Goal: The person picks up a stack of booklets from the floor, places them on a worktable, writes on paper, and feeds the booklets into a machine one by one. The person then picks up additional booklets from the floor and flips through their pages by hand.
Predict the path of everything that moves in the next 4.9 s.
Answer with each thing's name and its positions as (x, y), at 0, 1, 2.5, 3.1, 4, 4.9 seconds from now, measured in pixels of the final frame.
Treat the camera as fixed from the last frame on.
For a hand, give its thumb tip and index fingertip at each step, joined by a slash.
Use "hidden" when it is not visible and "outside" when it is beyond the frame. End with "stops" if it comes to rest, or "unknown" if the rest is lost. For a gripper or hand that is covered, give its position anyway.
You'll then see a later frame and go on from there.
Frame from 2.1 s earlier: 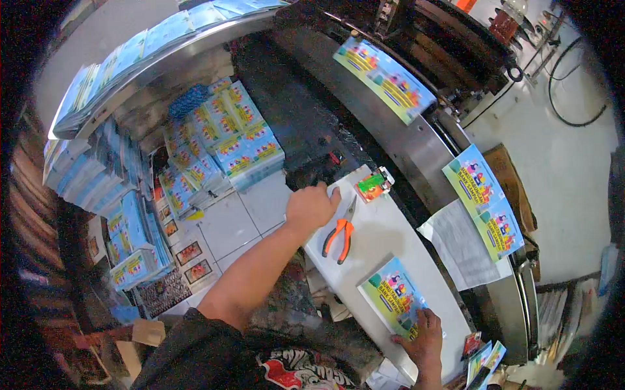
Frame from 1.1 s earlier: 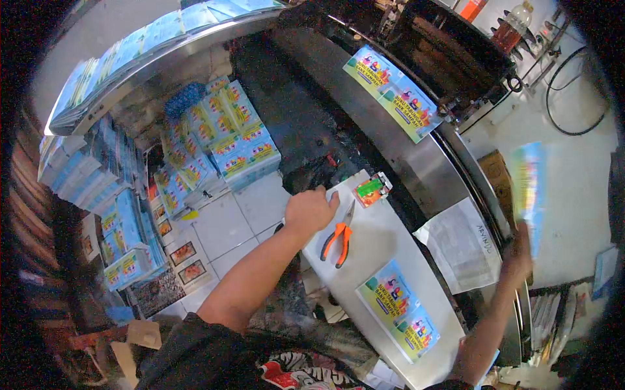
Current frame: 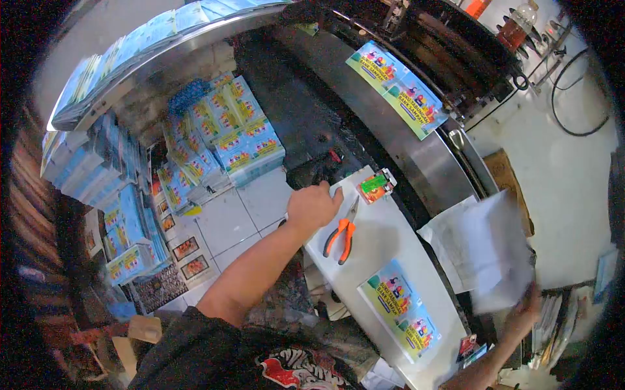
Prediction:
blue and green illustrated booklet: (493, 252) (457, 160) hidden hidden hidden hidden
blue and green illustrated booklet: (400, 310) (399, 308) (399, 94) (399, 94) (399, 94) hidden
blue and green illustrated booklet: hidden hidden (390, 326) (514, 177) (394, 84) (394, 84)
right hand: (523, 299)/(533, 280) (396, 339)/(420, 311) (399, 358)/(405, 339) (524, 232)/(525, 210) (427, 272)/(439, 266) (428, 275)/(439, 270)

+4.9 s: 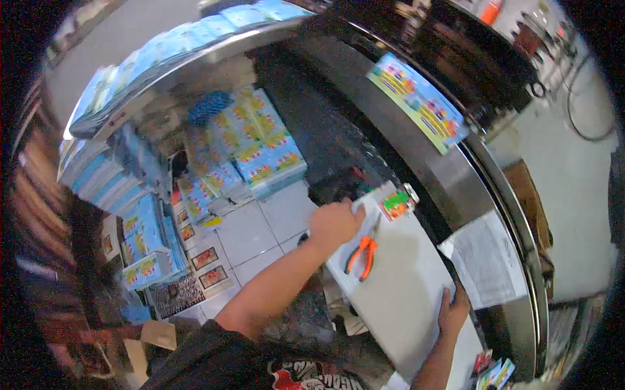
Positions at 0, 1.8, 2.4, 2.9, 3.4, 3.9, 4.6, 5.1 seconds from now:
stack of blue booklets: hidden hidden hidden (179, 221) (432, 289) (433, 346) stops

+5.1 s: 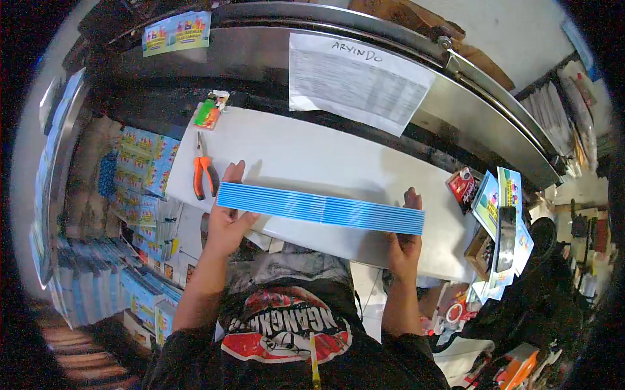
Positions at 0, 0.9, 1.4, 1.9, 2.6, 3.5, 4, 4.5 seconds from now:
stack of blue booklets: (320, 209) (317, 196) (288, 210) (271, 212) stops
blue and green illustrated booklet: hidden hidden hidden (288, 202) (310, 21) (183, 35) stops
blue and green illustrated booklet: hidden hidden hidden hidden (287, 206) (273, 205) outside (459, 115)
left hand: (259, 209)/(234, 166) (253, 194)/(239, 170) (243, 193)/(230, 179) (161, 156)/(156, 153) (178, 143)/(172, 153) (176, 147)/(176, 159) (177, 115)/(172, 124) (187, 36)/(196, 41)
right hand: (387, 226)/(416, 195) (380, 225)/(395, 203) (312, 243)/(325, 206) (305, 253)/(306, 214) (335, 36)/(323, 23) (318, 220)/(320, 201) outside (528, 162)/(532, 161)

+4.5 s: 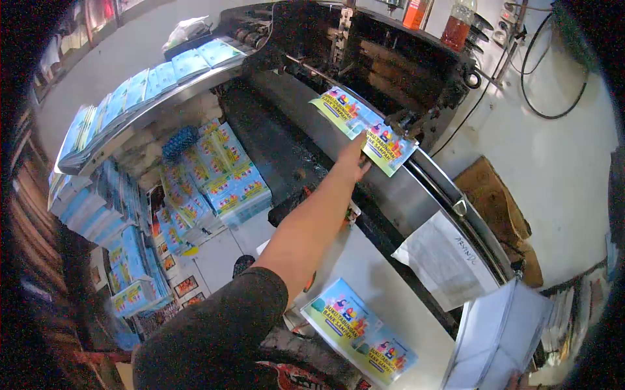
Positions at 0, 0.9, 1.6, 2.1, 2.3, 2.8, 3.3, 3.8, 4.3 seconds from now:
blue and green illustrated booklet: (364, 129) (365, 131) (252, 194) (288, 260) (311, 294) (340, 351) (349, 354) outside outside
blue and green illustrated booklet: (498, 336) (501, 318) (473, 218) (462, 232) stops
left hand: (364, 134)/(363, 140) (386, 145)/(376, 139) (233, 235)/(225, 201) (284, 337)/(282, 314) (300, 361)/(309, 342) (246, 387)/(259, 355) (266, 356)/(262, 344) outside/(210, 380) outside
right hand: (514, 371)/(517, 369) (528, 341)/(535, 333) (479, 237)/(479, 220) (376, 354)/(360, 343) (393, 367)/(395, 343) (422, 371)/(431, 357) (424, 381)/(434, 369) outside outside

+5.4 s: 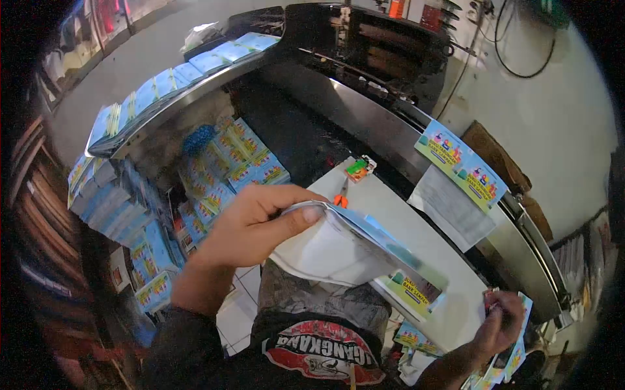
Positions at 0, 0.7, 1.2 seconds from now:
blue and green illustrated booklet: (347, 244) (341, 264) (335, 257)
left hand: (317, 217)/(326, 211) (296, 265)/(301, 261) (299, 273)/(304, 260)
right hand: (488, 309)/(493, 300) (324, 277)/(324, 247) (320, 276)/(320, 250)

